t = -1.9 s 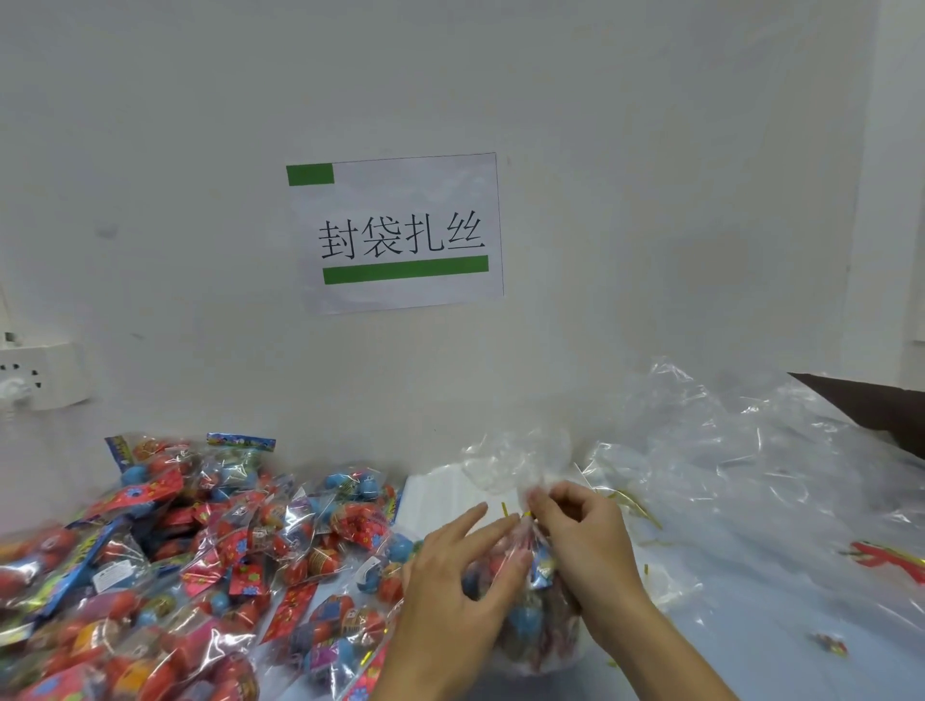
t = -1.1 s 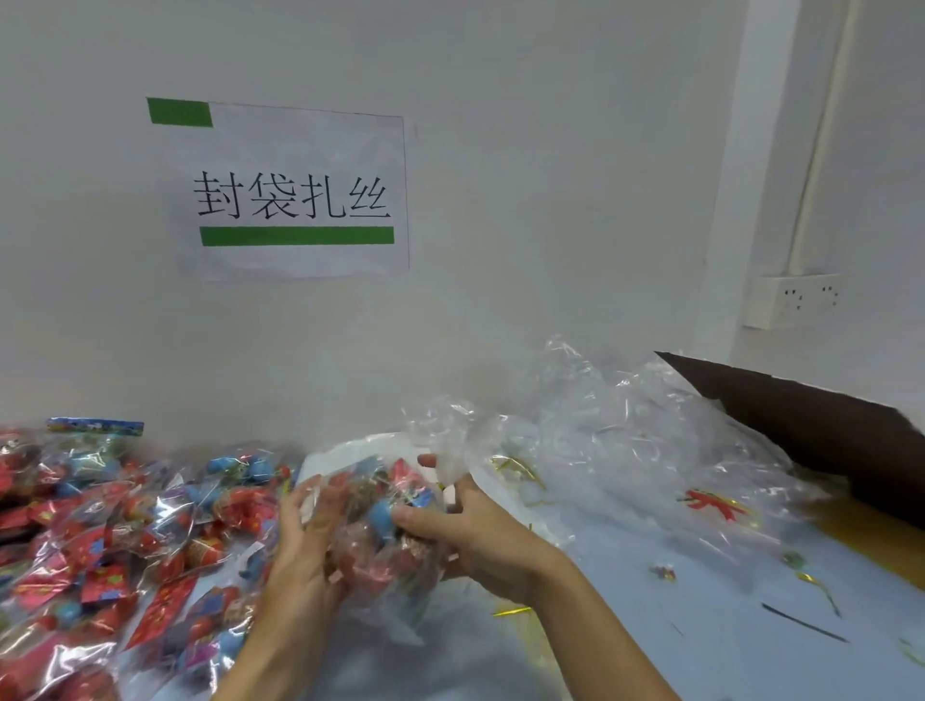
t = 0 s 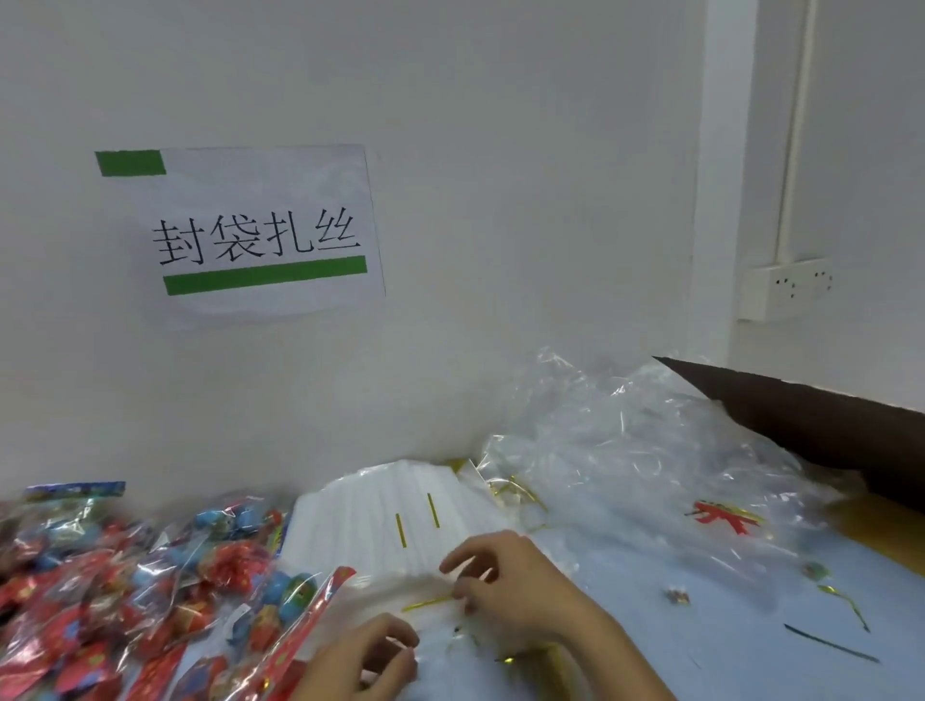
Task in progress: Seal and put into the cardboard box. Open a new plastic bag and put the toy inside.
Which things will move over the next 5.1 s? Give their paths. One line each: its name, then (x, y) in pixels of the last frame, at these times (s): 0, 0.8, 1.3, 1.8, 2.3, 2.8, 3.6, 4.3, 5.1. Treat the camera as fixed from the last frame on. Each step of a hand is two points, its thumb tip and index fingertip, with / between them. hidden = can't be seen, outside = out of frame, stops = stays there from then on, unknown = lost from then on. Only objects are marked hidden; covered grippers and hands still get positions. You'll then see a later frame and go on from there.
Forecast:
clear plastic bag: (434, 636) (526, 675) (478, 664) (465, 599) (439, 585) (403, 572) (420, 599) (343, 616) (378, 555)
gold twist tie: (428, 603) (488, 591) (452, 562) (412, 544) (412, 587) (412, 637) stops
left hand: (417, 642)/(426, 630) (472, 599)/(477, 614) (434, 564)/(447, 571) (420, 551)/(423, 548) (361, 504)/(354, 512) (296, 534)/(305, 527) (380, 569)/(372, 575) (295, 531)/(296, 542) (281, 541)/(283, 540)
right hand: (466, 586)/(439, 580) (547, 549)/(520, 524) (510, 503)/(497, 484) (481, 498)/(465, 515) (407, 520)/(410, 513) (465, 489)/(445, 498) (449, 512)/(430, 525) (364, 538)/(349, 541) (459, 494)/(446, 493)

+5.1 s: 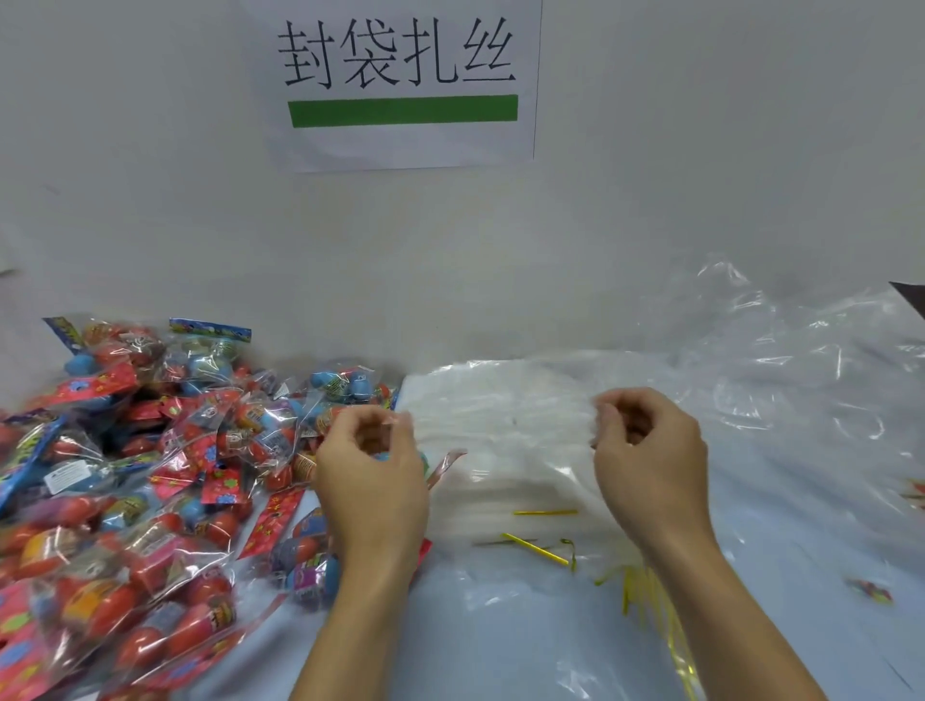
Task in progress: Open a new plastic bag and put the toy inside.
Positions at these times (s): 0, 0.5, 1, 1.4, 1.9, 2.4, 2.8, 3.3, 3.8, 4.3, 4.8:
clear plastic bag: (509, 455) (503, 439) (517, 440) (525, 436) (504, 440) (505, 433) (547, 429) (514, 450) (512, 463) (505, 445) (523, 427)
left hand: (402, 416)/(406, 416) (415, 444)/(430, 448) (499, 436)/(480, 390) (483, 448)/(471, 385) (423, 446)/(427, 406) (442, 398)/(456, 417) (537, 471)/(520, 375) (443, 450)/(436, 398) (433, 479)/(430, 405) (436, 446)/(438, 429) (468, 453)/(478, 427)
right hand: (606, 407)/(593, 403) (577, 439)/(566, 400) (535, 436)/(551, 417) (594, 412)/(593, 386) (592, 436)/(586, 403) (551, 442)/(567, 410) (598, 449)/(597, 396) (582, 424)/(568, 388) (589, 449)/(588, 395) (569, 451)/(570, 370) (531, 447)/(538, 381)

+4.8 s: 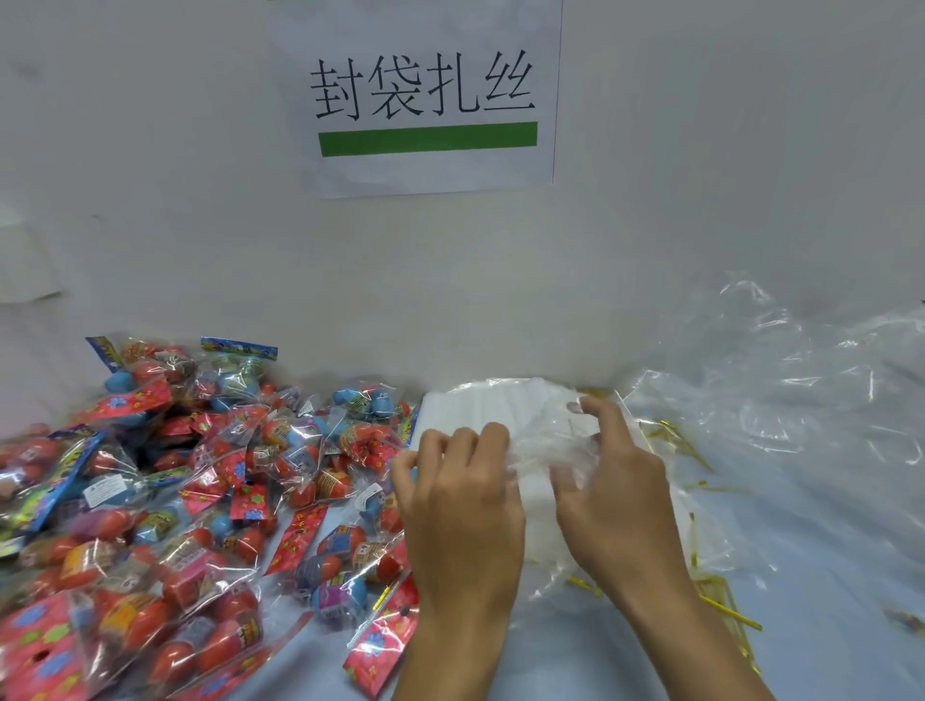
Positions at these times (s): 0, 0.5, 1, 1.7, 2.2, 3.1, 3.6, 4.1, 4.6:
clear plastic bag: (546, 448) (579, 453) (518, 456) (588, 445) (571, 450) (638, 415) stops
toy egg packet with red header: (399, 507) (399, 507) (399, 507) (472, 486) (428, 442) (571, 438) (545, 462) (534, 462) (517, 473)
second toy egg packet with red header: (347, 578) (347, 578) (347, 578) (347, 578) (347, 578) (347, 578) (374, 596) (408, 472) (474, 499)
left hand: (490, 474)/(501, 447) (526, 447)/(467, 400) (462, 457)/(452, 430) (486, 476)/(467, 455) (423, 439)/(421, 441) (548, 456)/(582, 443) (374, 531)/(369, 522) (376, 420)/(378, 423) (438, 414)/(433, 419)
right hand: (554, 468)/(561, 402) (632, 474)/(636, 415) (543, 471)/(549, 430) (626, 448)/(681, 396) (627, 438)/(619, 422) (550, 421)/(534, 421) (540, 440)/(533, 432) (537, 433)/(531, 413) (480, 445)/(453, 449)

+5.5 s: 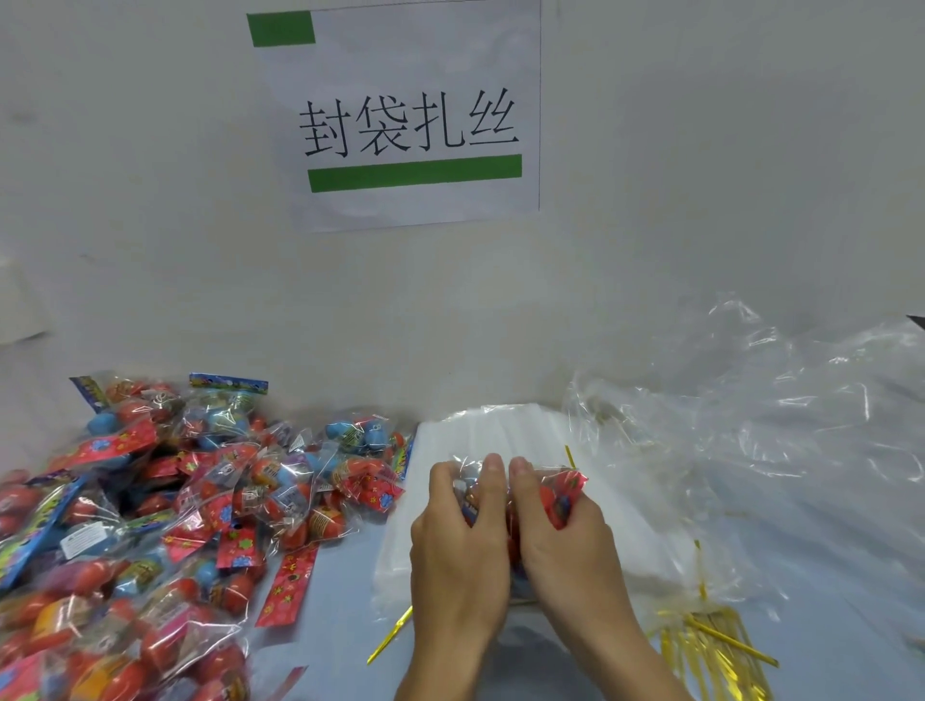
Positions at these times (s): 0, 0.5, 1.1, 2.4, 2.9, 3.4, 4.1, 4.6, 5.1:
clear plastic bag: (643, 455) (643, 455) (643, 455) (475, 482) (480, 516) (487, 558) (489, 507) (480, 499) (465, 469)
toy egg packet with red header: (542, 506) (530, 503) (596, 503) (591, 484) (565, 552) (573, 597) (573, 531) (591, 506) (650, 467)
second toy egg packet with red header: (488, 509) (490, 519) (569, 519) (548, 489) (533, 568) (540, 609) (544, 541) (561, 514) (599, 447)
left hand: (492, 456)/(494, 484) (450, 454)/(485, 479) (428, 473)/(461, 478) (442, 466)/(430, 502) (433, 458)/(426, 426) (495, 475)/(505, 458) (458, 467)/(475, 489) (391, 448)/(424, 455) (406, 435)/(435, 445)
right hand: (513, 454)/(499, 510) (481, 475)/(486, 508) (579, 466)/(597, 510) (561, 465)/(547, 438) (521, 518)/(552, 542) (519, 544)/(491, 490) (538, 481)/(526, 450) (558, 469)/(567, 484) (643, 416)/(620, 420)

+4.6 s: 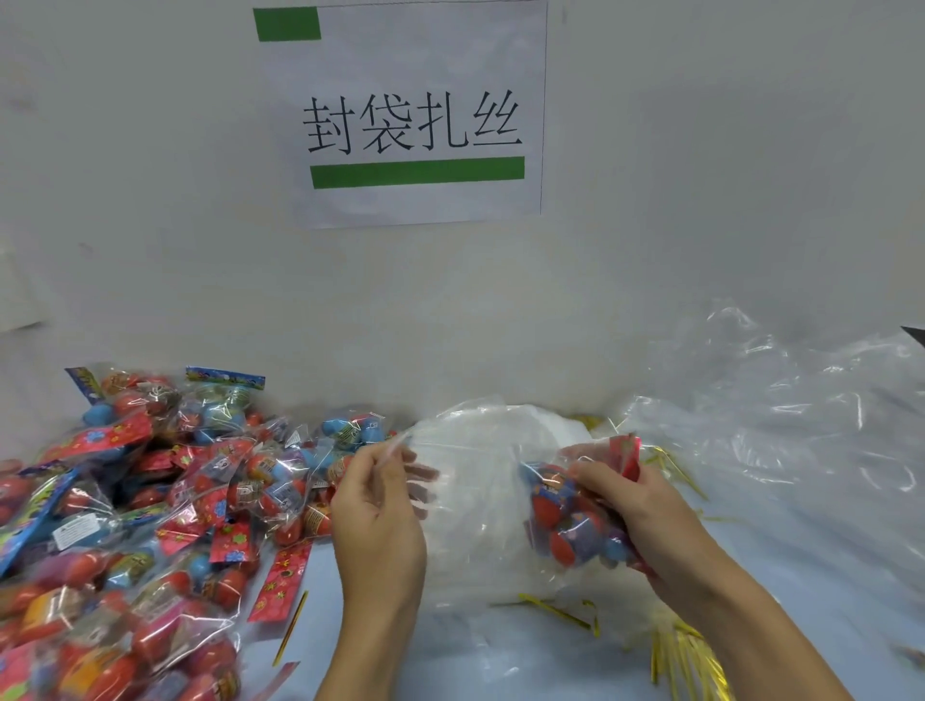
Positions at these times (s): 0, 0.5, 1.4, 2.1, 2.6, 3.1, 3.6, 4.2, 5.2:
clear plastic bag: (477, 499) (461, 472) (465, 505) (475, 461) (497, 482) (521, 451) (472, 428) (504, 406) (478, 435)
toy egg packet with red header: (585, 509) (646, 471) (596, 506) (569, 529) (562, 525) (604, 484) (551, 464) (583, 460) (535, 479)
second toy egg packet with red header: (556, 516) (596, 452) (555, 505) (538, 537) (531, 534) (574, 492) (517, 464) (544, 444) (492, 466)
left hand: (387, 446)/(420, 454) (404, 433)/(432, 444) (461, 486)/(460, 465) (478, 488)/(500, 457) (492, 505)/(471, 477) (531, 519)/(546, 507) (488, 484)/(499, 479) (502, 495)/(518, 485) (478, 476)/(482, 442)
right hand: (554, 471)/(562, 486) (640, 420)/(617, 424) (559, 462)/(561, 484) (543, 486)/(538, 465) (535, 485)/(537, 489) (586, 439)/(597, 460) (513, 475)/(513, 462) (539, 450)/(560, 432) (523, 462)/(519, 450)

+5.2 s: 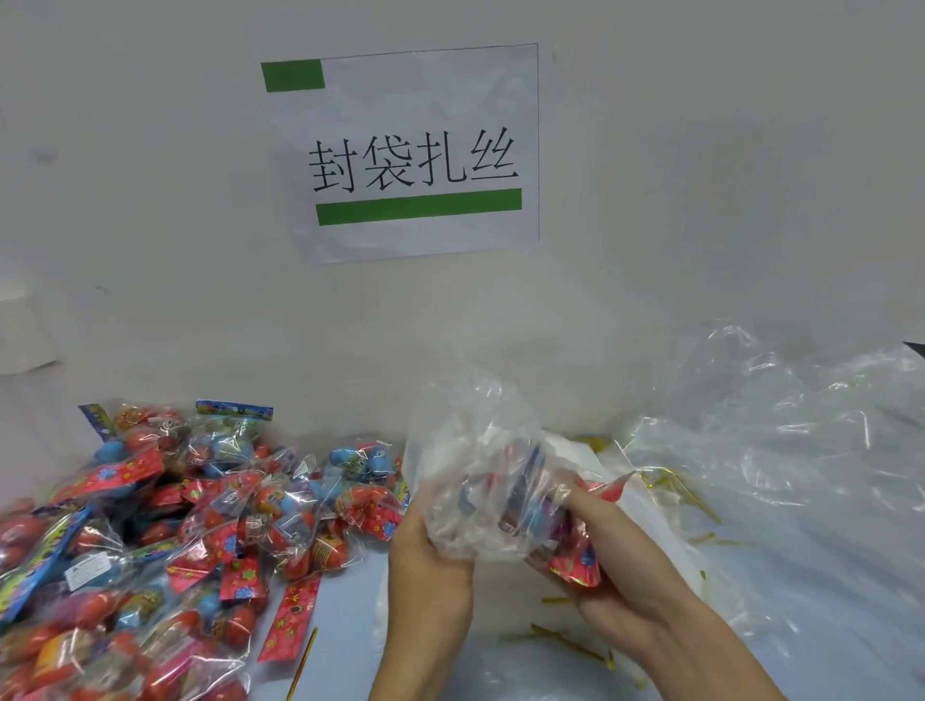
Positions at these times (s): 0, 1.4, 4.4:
clear plastic bag: (484, 463) (529, 454) (482, 473)
toy egg packet with red header: (542, 509) (550, 486) (526, 481)
second toy egg packet with red header: (499, 496) (519, 479) (480, 463)
left hand: (486, 506)/(489, 471) (555, 508)/(494, 436) (484, 527)/(503, 522)
right hand: (530, 491)/(525, 479) (526, 501)/(536, 496) (504, 462)/(482, 464)

